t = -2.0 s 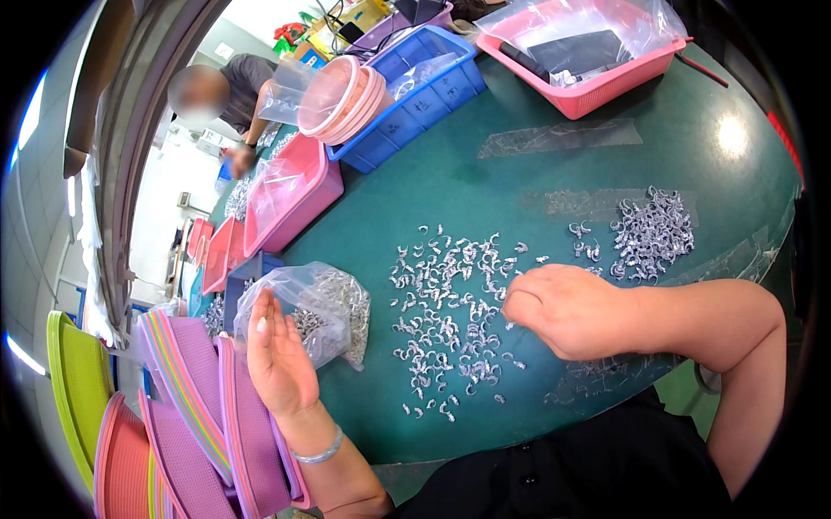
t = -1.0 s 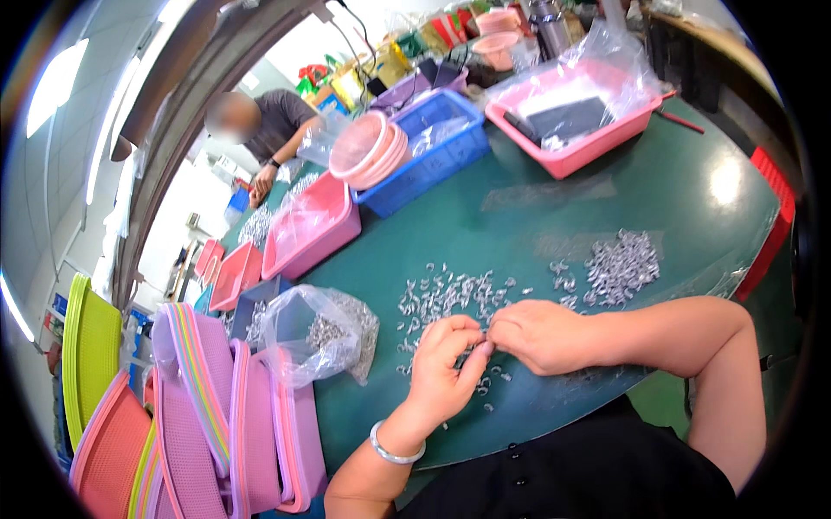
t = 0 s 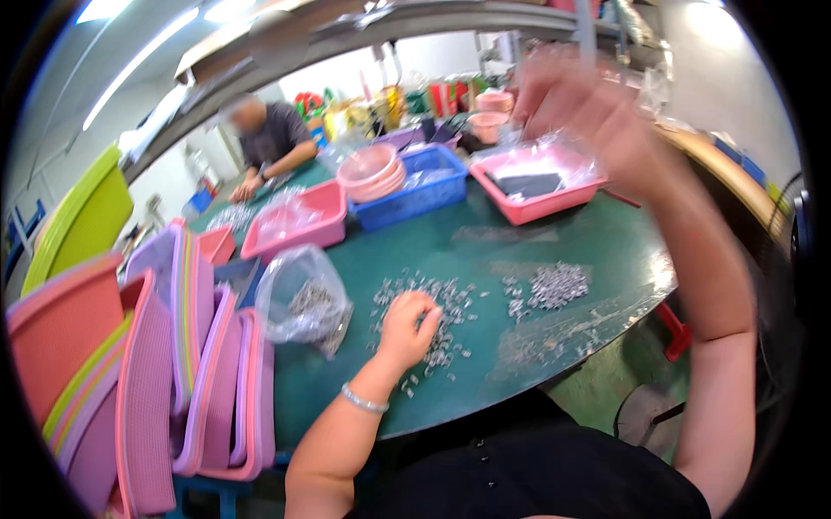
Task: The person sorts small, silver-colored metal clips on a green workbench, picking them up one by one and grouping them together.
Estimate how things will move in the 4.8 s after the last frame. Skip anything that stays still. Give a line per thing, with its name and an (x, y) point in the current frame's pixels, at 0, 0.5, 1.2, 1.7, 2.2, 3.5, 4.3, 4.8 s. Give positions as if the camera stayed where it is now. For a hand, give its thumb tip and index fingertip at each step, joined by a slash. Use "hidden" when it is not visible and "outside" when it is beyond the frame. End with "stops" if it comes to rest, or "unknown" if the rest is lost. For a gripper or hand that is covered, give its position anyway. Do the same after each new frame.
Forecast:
left hand: (440, 312)/(435, 310) (445, 312)/(439, 313) (439, 316)/(436, 317) (440, 313)/(434, 314) (427, 308)/(425, 308) (436, 317)/(431, 313) (445, 319)/(451, 325) (445, 316)/(447, 323)
right hand: (550, 150)/(537, 118) (627, 213)/(617, 178) (606, 241)/(595, 208) unknown

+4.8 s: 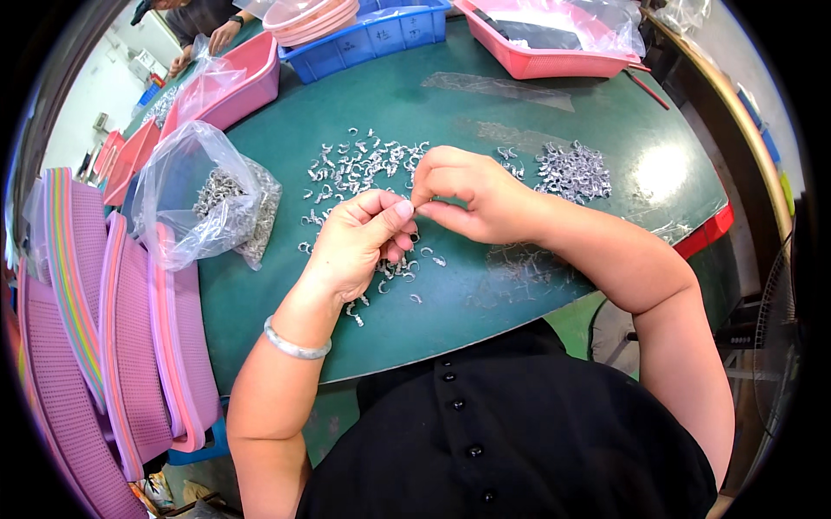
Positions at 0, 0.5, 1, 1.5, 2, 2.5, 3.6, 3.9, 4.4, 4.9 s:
handful of small silver metal clips: (391, 241) (384, 236) (378, 230) (371, 224) (368, 222) (384, 238) (371, 226) (373, 223) (379, 227) (388, 236)
small silver metal clip: (413, 206) (392, 194) (412, 203) hidden hidden hidden hidden hidden hidden hidden
small silver metal clip: hidden hidden hidden hidden hidden hidden hidden hidden (422, 196) (409, 208)
left hand: (406, 202)/(408, 212) (384, 193)/(389, 198) (406, 206)/(409, 212) (379, 192)/(384, 203) (371, 197)/(377, 188) (397, 204)/(408, 217) (380, 192)/(384, 197) (377, 192)/(381, 196) (388, 203)/(389, 202) (394, 206)/(401, 199)

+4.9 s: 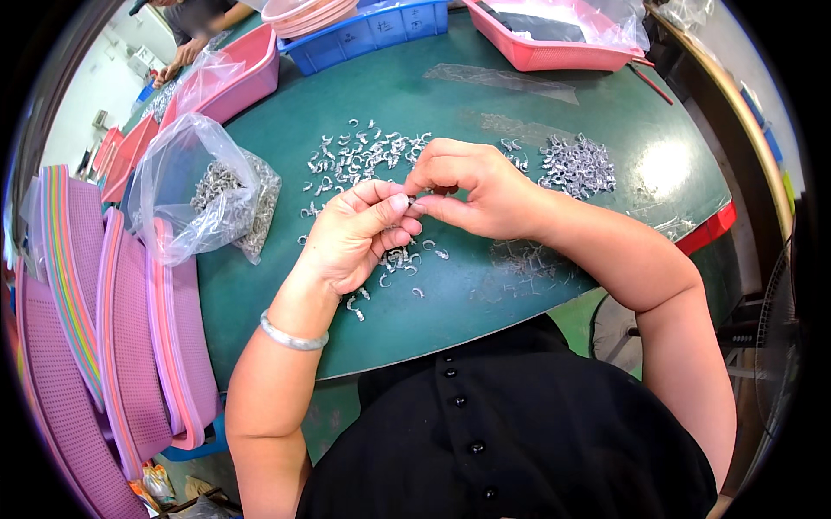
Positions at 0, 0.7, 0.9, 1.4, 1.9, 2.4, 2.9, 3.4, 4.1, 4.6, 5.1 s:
left hand: (396, 198)/(403, 191) (396, 190)/(406, 191) (400, 197)/(409, 192) (399, 194)/(410, 187) (394, 184)/(402, 191) (394, 182)/(401, 196) (385, 184)/(394, 184) (397, 186)/(400, 193) (398, 188)/(398, 193) (392, 190)/(395, 188) (405, 195)/(410, 200)
right hand: (425, 206)/(411, 194) (423, 199)/(415, 191) (424, 199)/(414, 193) (424, 205)/(418, 198) (423, 198)/(418, 198) (421, 199)/(417, 200) (425, 197)/(403, 169) (423, 196)/(412, 179) (427, 191)/(426, 188) (440, 201)/(435, 196) (439, 191)/(434, 183)

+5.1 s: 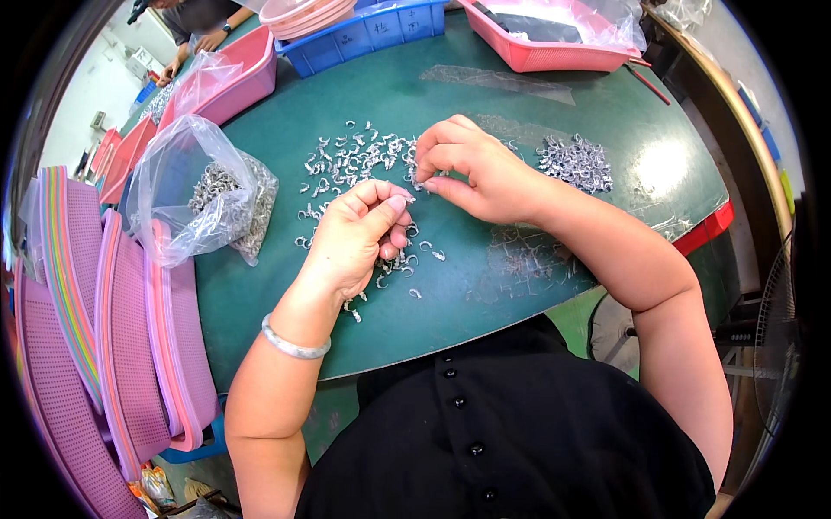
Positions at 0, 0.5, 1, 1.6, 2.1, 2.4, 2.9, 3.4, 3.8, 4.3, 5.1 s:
right hand: (435, 192)/(430, 184) (448, 190)/(441, 186) (432, 202)/(432, 193) (423, 199)/(420, 190) (419, 199)/(413, 191) (420, 193)/(417, 187) (417, 193)/(415, 198) (415, 199)/(413, 204) (416, 199)/(413, 205) (418, 198)/(417, 207) (423, 191)/(419, 185)

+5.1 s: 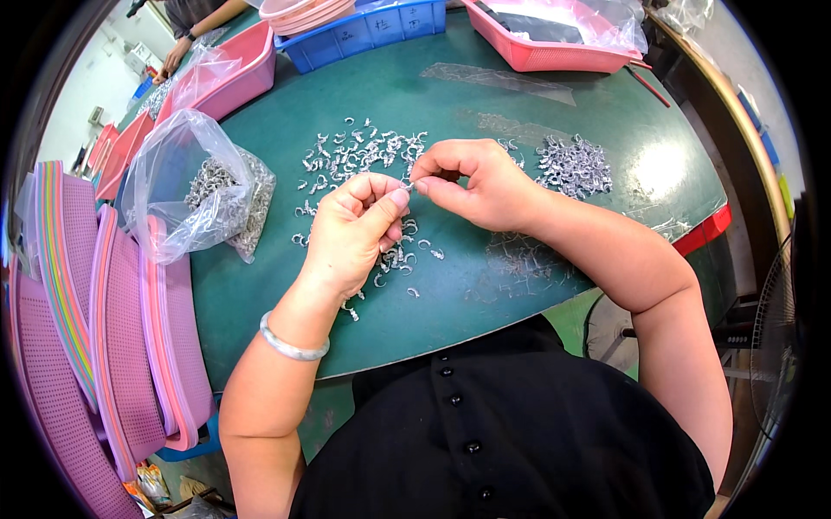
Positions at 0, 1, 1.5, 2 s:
small silver metal clip: (410, 186) (421, 173) hidden hidden
left hand: (403, 192)/(405, 192) (396, 188)/(401, 189) (374, 187)/(386, 180) (400, 188)/(405, 198)
right hand: (423, 189)/(418, 183) (429, 174)/(424, 165) (432, 180)/(429, 175) (418, 188)/(419, 190)

